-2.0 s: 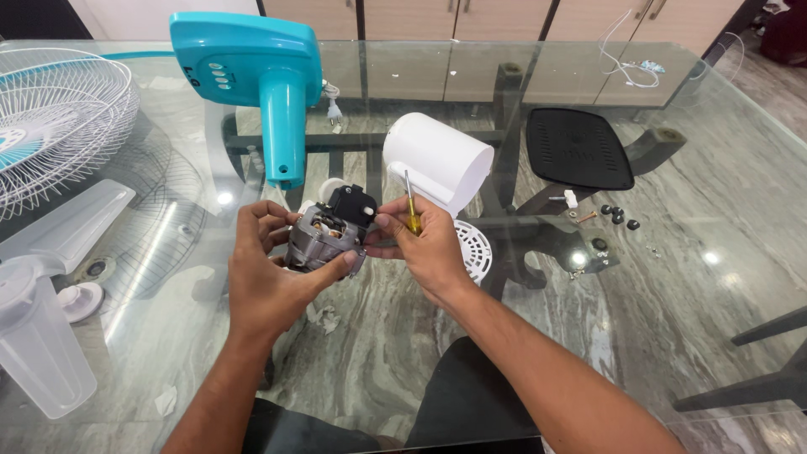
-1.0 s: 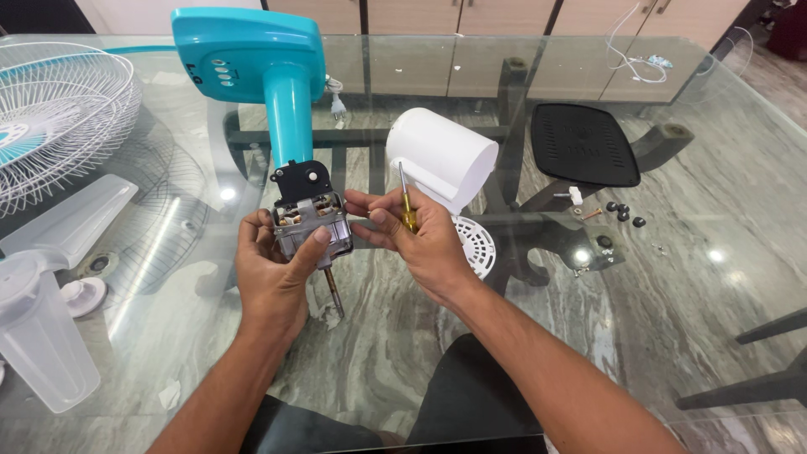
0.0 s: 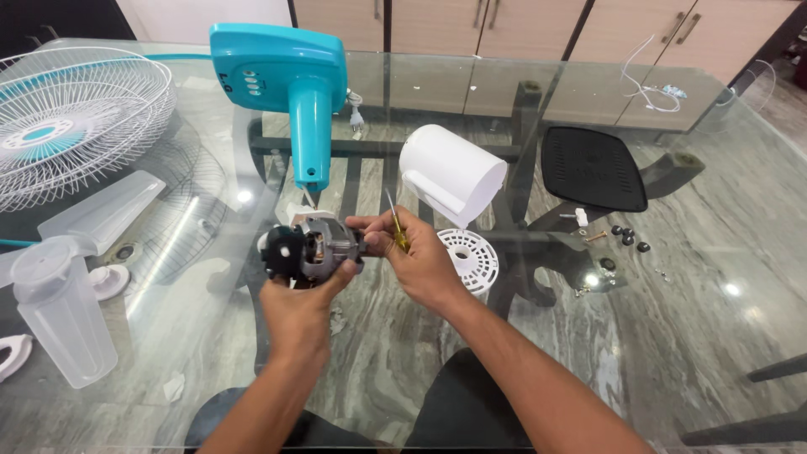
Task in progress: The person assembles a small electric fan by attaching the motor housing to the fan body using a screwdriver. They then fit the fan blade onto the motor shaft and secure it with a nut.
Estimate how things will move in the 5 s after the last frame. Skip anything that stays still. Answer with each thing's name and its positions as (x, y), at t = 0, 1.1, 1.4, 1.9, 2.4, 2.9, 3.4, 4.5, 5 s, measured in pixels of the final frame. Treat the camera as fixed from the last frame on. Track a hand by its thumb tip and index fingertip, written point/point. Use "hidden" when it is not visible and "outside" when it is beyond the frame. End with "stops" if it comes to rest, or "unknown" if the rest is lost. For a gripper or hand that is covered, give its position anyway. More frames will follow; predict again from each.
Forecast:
grey metal fan motor with black gearbox: (315, 250) (327, 250) (337, 247) (341, 244) (329, 250) stops
yellow-handled screwdriver: (398, 231) (394, 227) (395, 224) (403, 223) (393, 233) (362, 264) (361, 262) (362, 242) (363, 246)
left hand: (355, 267)/(327, 243) (343, 273)/(325, 259) (333, 273)/(307, 266) (332, 283)/(308, 272) (305, 278)/(285, 239) (331, 295)/(310, 257) (338, 300)/(322, 256) stops
right hand: (367, 234)/(368, 237) (365, 234)/(363, 234) (368, 231)/(369, 234) (373, 229)/(374, 230) (364, 232)/(362, 224) (339, 267)/(339, 249) (336, 271)/(339, 258) (344, 254)/(347, 238) (333, 264)/(347, 243)

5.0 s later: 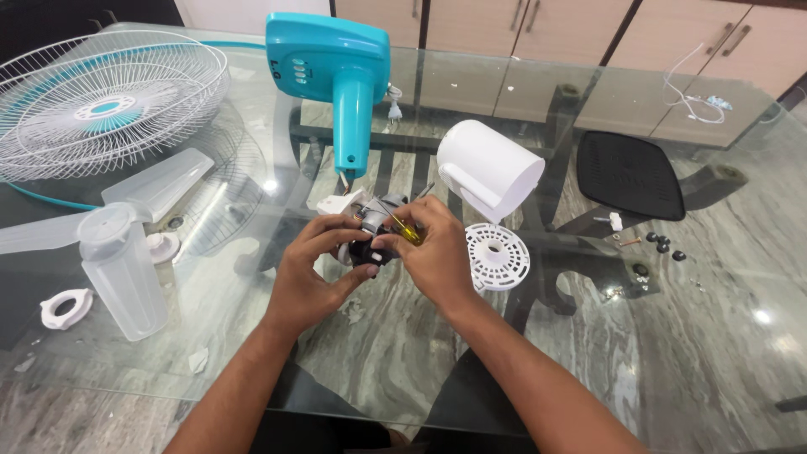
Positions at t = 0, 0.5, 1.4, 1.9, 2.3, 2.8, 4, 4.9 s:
yellow-handled screwdriver: (403, 227) (411, 227) (417, 239) (410, 244) (418, 237) (412, 246) (402, 247) (403, 248)
left hand: (375, 272)/(366, 236) (370, 265)/(361, 229) (367, 262)/(358, 227) (370, 265)/(358, 230) (372, 269)/(360, 231) (374, 267)/(341, 220) (370, 255)/(337, 221) (371, 264)/(341, 224)
right hand: (374, 242)/(389, 223) (402, 246)/(403, 218) (408, 242)/(407, 234) (400, 258)/(399, 236) (400, 242)/(403, 228) (396, 255)/(401, 238) (388, 249)/(396, 246) (386, 251)/(394, 245)

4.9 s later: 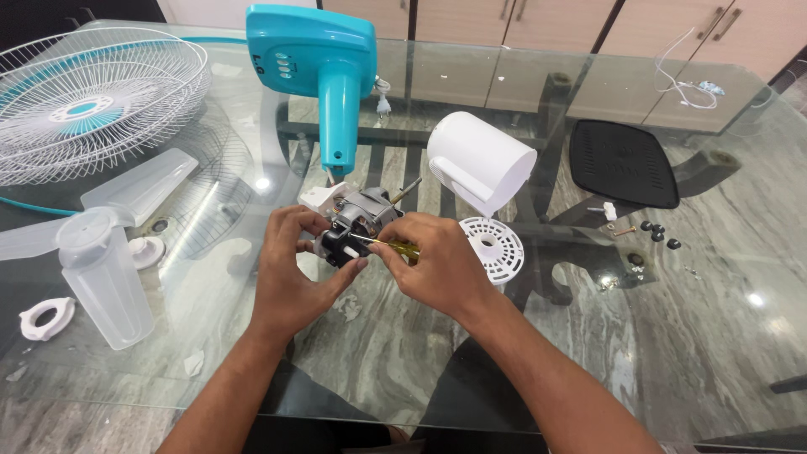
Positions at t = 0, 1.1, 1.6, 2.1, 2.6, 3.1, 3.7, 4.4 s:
grey metal fan motor with black gearbox: (358, 224) (354, 223) (352, 222) (350, 223) (354, 225) (377, 225) stops
yellow-handled screwdriver: (390, 246) (389, 245) (385, 242) (384, 243) (399, 209) (420, 227) (418, 236) (417, 236)
left hand: (358, 262)/(325, 223) (355, 256)/(320, 217) (302, 223)/(299, 212) (303, 242)/(319, 221) (312, 254)/(319, 222) (363, 277)/(362, 234) (362, 275)/(358, 240) (343, 252)/(356, 241)
right hand: (372, 249)/(381, 242) (371, 248)/(378, 239) (366, 250)/(377, 241) (365, 251)/(374, 243) (401, 194)/(397, 217) (395, 250)/(407, 235) (396, 253)/(410, 257) (393, 255)/(403, 251)

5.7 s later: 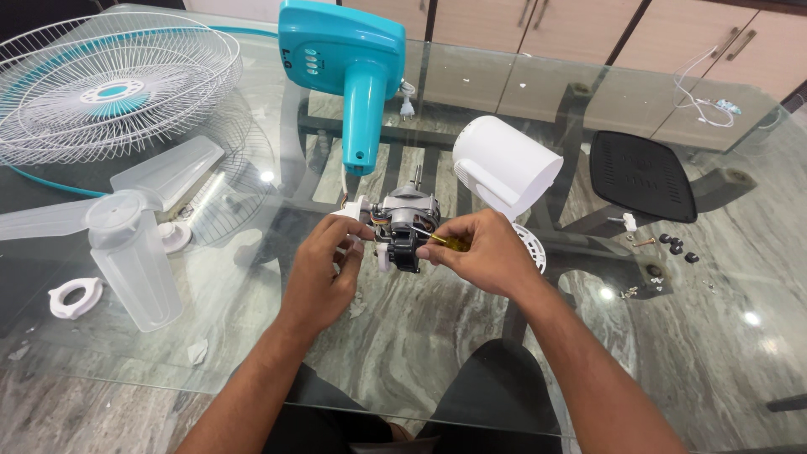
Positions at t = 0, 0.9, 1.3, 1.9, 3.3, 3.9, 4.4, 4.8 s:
yellow-handled screwdriver: (443, 240) (443, 241) (445, 239) (443, 240) (429, 246) stops
left hand: (359, 248)/(367, 236) (330, 234)/(324, 217) (330, 234)/(322, 217) (330, 234)/(322, 217) (358, 250)/(374, 239) (355, 254)/(365, 237) stops
right hand: (420, 254)/(431, 255) (420, 251)/(430, 260) (423, 260)/(432, 255) (420, 251)/(431, 263) (419, 262)/(424, 247) (417, 267)/(425, 244) (412, 268)/(419, 242) (413, 265)/(421, 251)

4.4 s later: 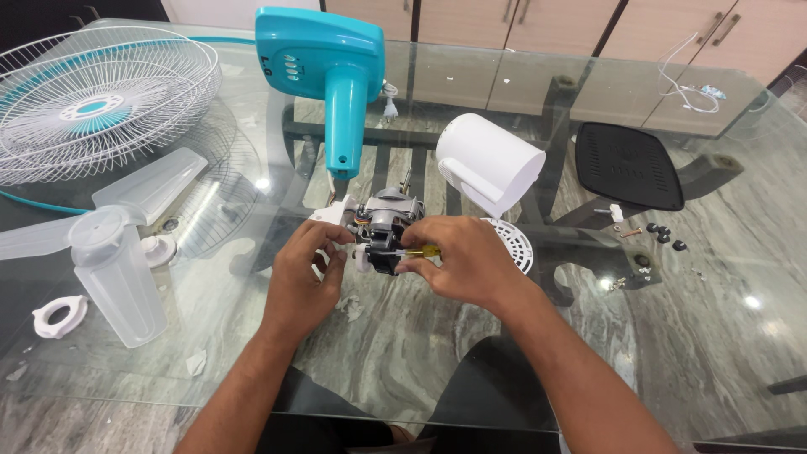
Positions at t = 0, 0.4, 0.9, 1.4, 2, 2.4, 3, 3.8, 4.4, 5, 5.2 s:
yellow-handled screwdriver: (414, 251) (412, 251) (412, 250) (411, 250) (409, 248) (409, 248) (408, 255) (405, 250) (412, 245) (425, 227) (430, 227)
left hand: (341, 258)/(350, 240) (342, 257)/(348, 238) (343, 257)/(347, 239) (339, 255)/(339, 235) (336, 254)/(334, 234) (336, 253)/(336, 234) (338, 255)/(337, 236) (340, 254)/(340, 235) (339, 255)/(339, 235) (382, 275)/(364, 234) (381, 275)/(362, 234)
right hand: (399, 269)/(405, 242) (400, 265)/(408, 252) (401, 261)/(408, 254) (401, 261)/(408, 254) (397, 261)/(406, 253) (394, 262)/(407, 256) (396, 268)/(403, 248) (394, 263)/(402, 252) (398, 270)/(404, 244) (432, 237)/(421, 224) (442, 238)/(428, 223)

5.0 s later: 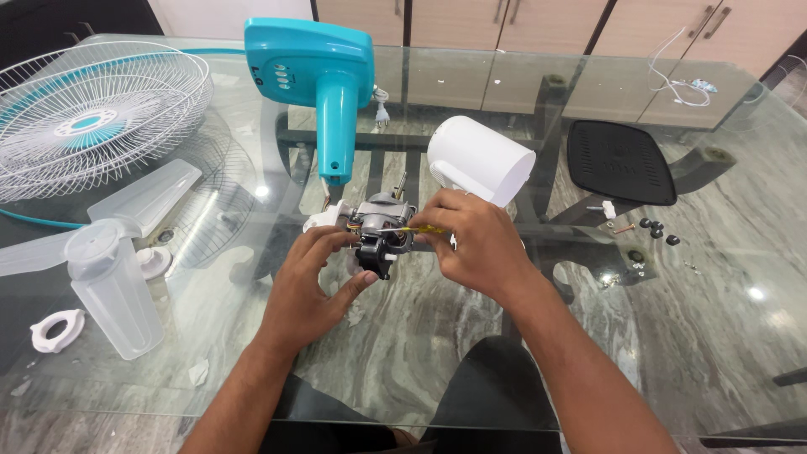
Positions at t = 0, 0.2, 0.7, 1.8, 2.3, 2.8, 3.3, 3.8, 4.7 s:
yellow-handled screwdriver: (416, 230) (420, 230) (423, 234) (417, 242) (415, 245) (418, 240) (417, 242) (412, 243) (412, 248)
left hand: (375, 279)/(355, 238) (374, 279)/(353, 239) (368, 273)/(357, 243) (362, 273)/(366, 239) (360, 269)/(364, 237) (367, 275)/(364, 236) (378, 280)/(364, 238) stops
right hand: (423, 240)/(412, 227) (433, 240)/(418, 226) (429, 244)/(421, 234) (417, 256)/(414, 239) (408, 262)/(417, 239) (412, 251)/(409, 239) (415, 251)/(406, 239) (409, 254)/(408, 241) (402, 258)/(401, 247)

